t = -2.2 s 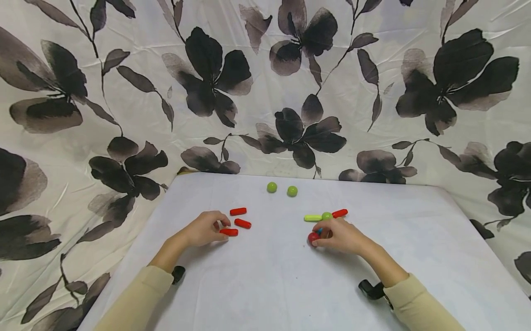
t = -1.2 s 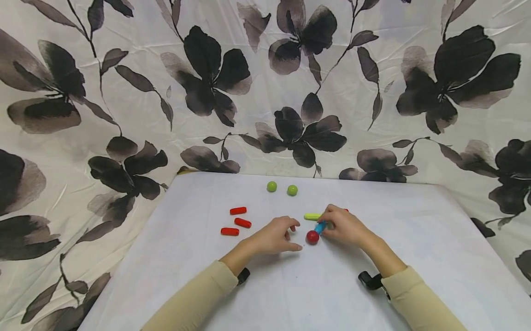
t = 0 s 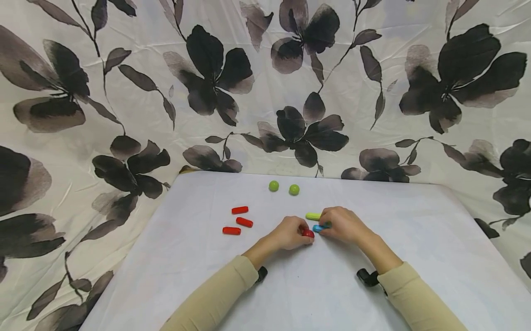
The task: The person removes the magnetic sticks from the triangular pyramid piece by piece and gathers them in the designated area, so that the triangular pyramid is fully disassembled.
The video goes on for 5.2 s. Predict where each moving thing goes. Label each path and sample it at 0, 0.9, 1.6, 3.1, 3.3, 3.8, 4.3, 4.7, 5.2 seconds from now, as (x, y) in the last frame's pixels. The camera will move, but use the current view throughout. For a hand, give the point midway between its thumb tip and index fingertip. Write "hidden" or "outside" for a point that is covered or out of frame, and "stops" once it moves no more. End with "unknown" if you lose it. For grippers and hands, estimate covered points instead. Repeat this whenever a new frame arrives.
red magnetic ball: (309, 235) (290, 242) (233, 248) (265, 198) (264, 193) (265, 189) (262, 191) (260, 189) (258, 186)
left hand: (303, 235) (285, 243) (230, 248) (258, 199) (257, 194) (257, 190) (256, 190) (257, 197) (281, 213)
right hand: (311, 230) (312, 227) (311, 226) (313, 226) (313, 226) (312, 226) (313, 226) (313, 226) (318, 219)

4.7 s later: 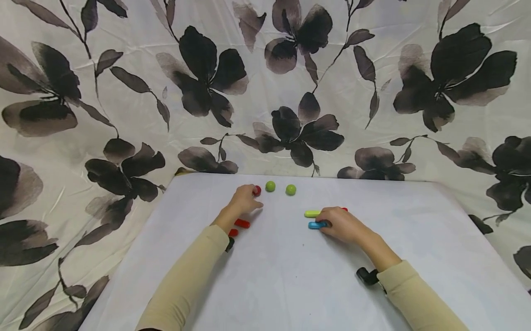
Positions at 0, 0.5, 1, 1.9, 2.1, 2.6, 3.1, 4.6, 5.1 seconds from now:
blue magnetic stick: (317, 224) (317, 224) (318, 225) (296, 237) (274, 242) (236, 245) (238, 241) (230, 242) (230, 242)
yellow-green magnetic stick: (313, 214) (313, 214) (316, 214) (314, 214) (313, 214) (312, 214) (313, 213) (311, 222) (294, 218)
red magnetic stick: (344, 210) (340, 210) (336, 211) (336, 211) (336, 211) (335, 210) (337, 209) (335, 216) (334, 215)
left hand: (253, 197) (277, 214) (306, 226) (286, 239) (264, 244) (227, 248) (244, 237) (300, 224) (283, 220)
right hand: (309, 226) (315, 219) (317, 212) (317, 212) (317, 213) (316, 212) (316, 211) (314, 218) (313, 217)

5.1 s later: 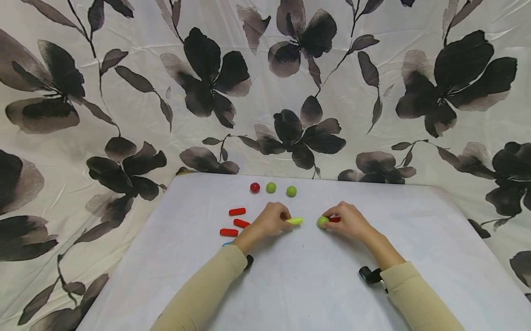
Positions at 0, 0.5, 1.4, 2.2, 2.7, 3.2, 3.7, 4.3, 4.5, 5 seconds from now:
yellow-green magnetic stick: (294, 222) (242, 207) (220, 209) stops
red magnetic stick: (334, 220) (334, 220) (331, 220) (321, 238) (313, 240) (308, 235) (306, 233) (266, 216) (255, 214) (251, 215)
left hand: (284, 224) (236, 209) (213, 210) (251, 217) (297, 245) (296, 239) (295, 237) (257, 218) (246, 215) (241, 215)

